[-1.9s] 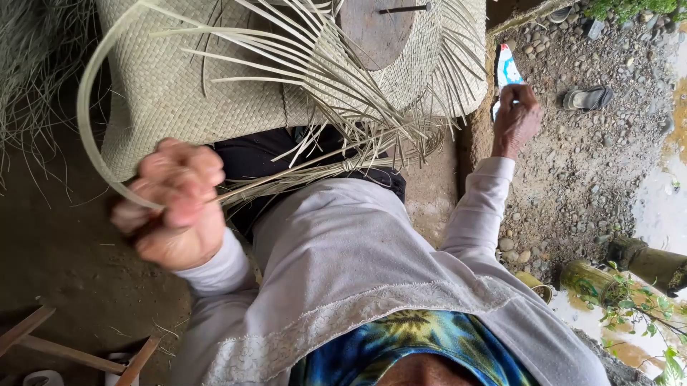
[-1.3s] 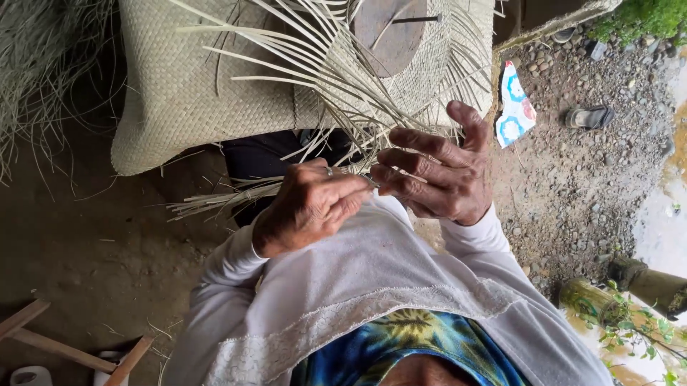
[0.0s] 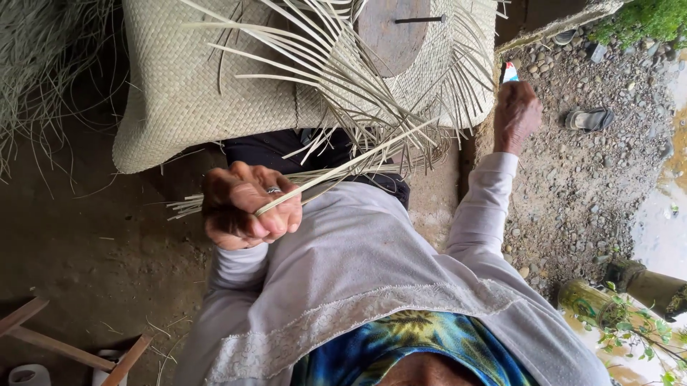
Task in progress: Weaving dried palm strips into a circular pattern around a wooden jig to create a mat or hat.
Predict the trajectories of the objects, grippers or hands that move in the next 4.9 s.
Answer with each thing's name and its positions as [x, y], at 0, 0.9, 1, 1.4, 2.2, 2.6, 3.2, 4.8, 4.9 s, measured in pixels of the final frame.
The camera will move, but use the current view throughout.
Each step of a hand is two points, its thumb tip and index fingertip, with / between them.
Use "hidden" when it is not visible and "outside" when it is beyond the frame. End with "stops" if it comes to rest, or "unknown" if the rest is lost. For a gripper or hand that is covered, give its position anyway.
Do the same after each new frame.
long pale palm strip: [343, 167] [349, 171] [344, 171] [299, 155] hidden hidden hidden [305, 87] [309, 92]
left hand: [258, 227]/[271, 228] [339, 185]/[341, 184] [334, 185]/[336, 189] [172, 147]/[196, 146] [189, 129]/[201, 115] [243, 103]/[254, 102] [238, 124]/[259, 129] [245, 163]/[252, 172] [254, 162]/[261, 171]
right hand: [511, 79]/[504, 89] [348, 188]/[349, 178] [345, 193]/[348, 181] [443, 140]/[435, 128] outside [313, 103]/[318, 106] [342, 87]/[353, 98] [396, 22]/[383, 3] [396, 22]/[383, 3]

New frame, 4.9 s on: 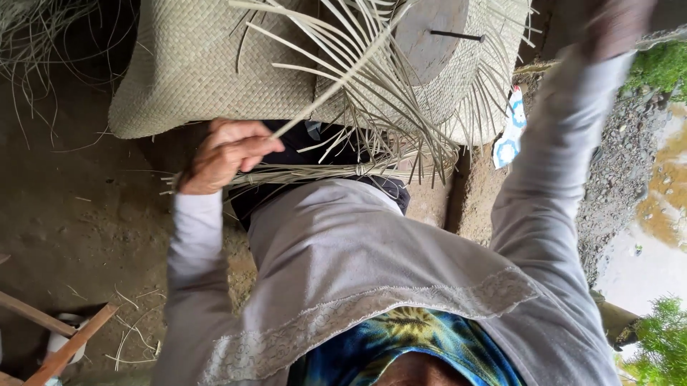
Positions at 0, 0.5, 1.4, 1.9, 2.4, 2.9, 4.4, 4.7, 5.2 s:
circular palm weaving on wooden jig: [424, 62] [424, 62] [424, 62] [424, 62] [401, 61] [406, 64] [411, 59] stops
long pale palm strip: [343, 78] [347, 85] [356, 70] [364, 55] [362, 49] [361, 50] hidden hidden hidden
left hand: [274, 142]/[279, 152] [295, 117]/[306, 123] [330, 90]/[326, 84] [341, 79]/[339, 83] [338, 80]/[337, 84] [337, 80]/[337, 86] [344, 80]/[344, 75] [343, 76]/[346, 75] [349, 75]/[345, 63]
right hand: [447, 22]/outside [366, 72]/[358, 73] [374, 42]/[382, 55] unknown

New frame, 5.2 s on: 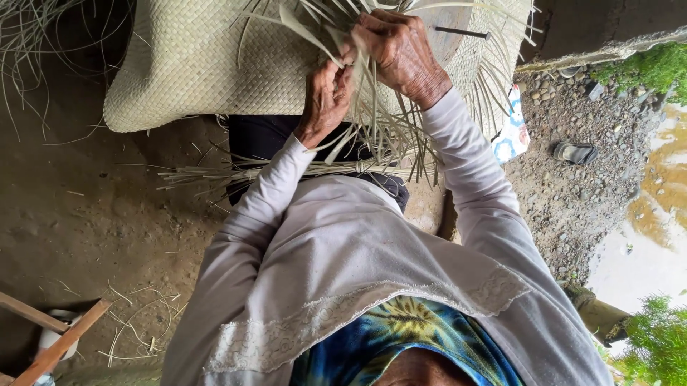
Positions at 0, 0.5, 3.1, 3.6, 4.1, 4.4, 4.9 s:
circular palm weaving on wooden jig: [421, 56] [422, 55] [443, 41] [437, 40] [433, 37] [432, 39] [436, 43]
left hand: [353, 70]/[349, 58] [356, 67]/[349, 71] [375, 44]/[375, 38] [362, 43]/[357, 54] [370, 38]/[366, 49] [372, 46]/[360, 35] [376, 39]/[371, 46]
right hand: [345, 41]/[348, 48] [351, 54]/[359, 54] [383, 36]/[385, 40] [390, 20]/[406, 22] [379, 67]/[396, 66] [400, 64]/[410, 72] [498, 112]/[498, 134]

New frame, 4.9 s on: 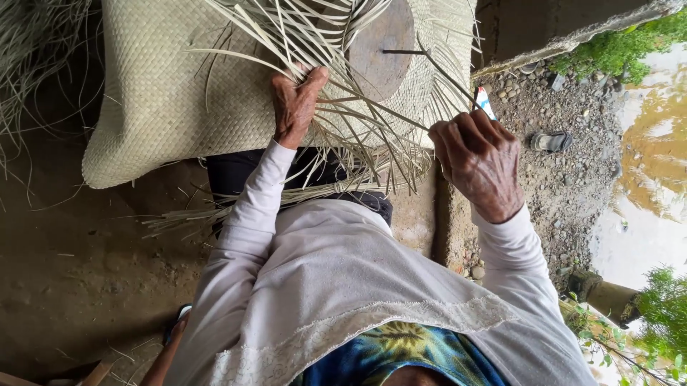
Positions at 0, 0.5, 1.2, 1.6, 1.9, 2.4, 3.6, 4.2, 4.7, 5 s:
thin palm strip: [449, 80] [462, 86] [560, 5] [363, 51] hidden hidden hidden hidden hidden hidden
left hand: [324, 70]/[323, 76] [324, 70]/[323, 77] [321, 77]/[310, 85] [308, 106]/[302, 121] [306, 113]/[301, 124] [242, 119]/[238, 120] [301, 107]/[302, 110] [304, 108]/[305, 106] [307, 109]/[307, 108] [305, 103]/[310, 104]
right hand: [441, 119]/[445, 139] [464, 136]/[467, 149] [582, 61]/[569, 92] [317, 83]/[316, 92] [313, 92]/[315, 92] [323, 71]/[330, 78] [315, 84]/[320, 70] [298, 101]/[301, 95] [305, 109]/[304, 105] [314, 112]/[306, 103]

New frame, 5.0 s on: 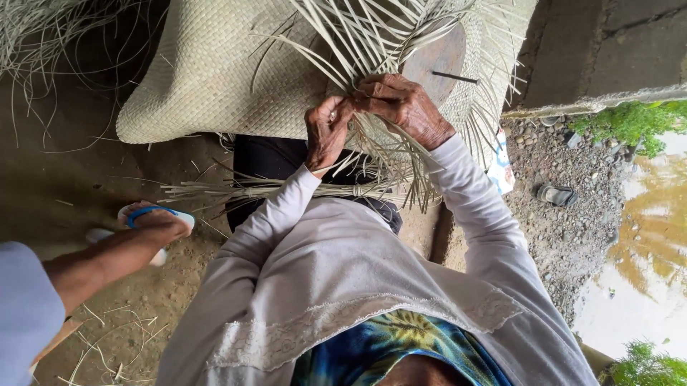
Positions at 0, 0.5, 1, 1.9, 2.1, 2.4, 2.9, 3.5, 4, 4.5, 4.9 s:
thin brownish palm strip: hidden hidden hidden hidden hidden hidden [476, 111] [421, 112] [324, 131] [212, 54] [284, 39]
left hand: [350, 104]/[353, 107] [355, 101]/[356, 103] [356, 101]/[353, 86] [356, 82]/[346, 104] [357, 83]/[351, 98] [357, 87]/[352, 102] [354, 86]/[354, 97] [352, 87]/[350, 93] [325, 178]/[354, 189] [229, 43]/[238, 45] [296, 2]/[293, 15]
right hand: [360, 114]/[354, 104] [363, 84]/[359, 85] [353, 81]/[354, 75] [375, 70]/[376, 59] [367, 100]/[377, 100] [374, 112]/[383, 114] [441, 155]/[444, 164] [414, 190]/[413, 188] [312, 247]/[304, 238] [265, 191]/[267, 190] [269, 140]/[269, 135]

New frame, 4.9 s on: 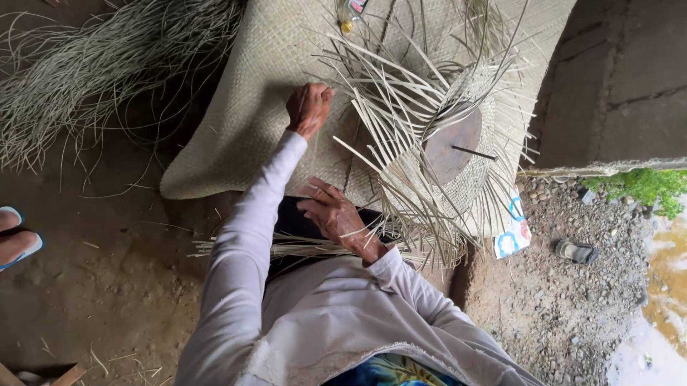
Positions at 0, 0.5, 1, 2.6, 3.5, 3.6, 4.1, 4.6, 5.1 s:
thin brownish palm strip: [317, 118] [295, 134] stops
left hand: [329, 90]/[326, 99] [337, 162]/[325, 141] [399, 161]/[388, 156] [415, 155]/[410, 106] [407, 145]/[377, 105] [393, 158]/[359, 123] [372, 173]/[368, 183] [372, 178]/[369, 175] [377, 173]/[372, 181]
right hand: [302, 213]/[302, 208] [497, 354]/[486, 348] [381, 194]/[415, 160] [427, 149]/[425, 148] [352, 209]/[352, 204] [353, 211]/[353, 207] [337, 214]/[335, 208] [441, 163]/[445, 150] [437, 153]/[435, 149]

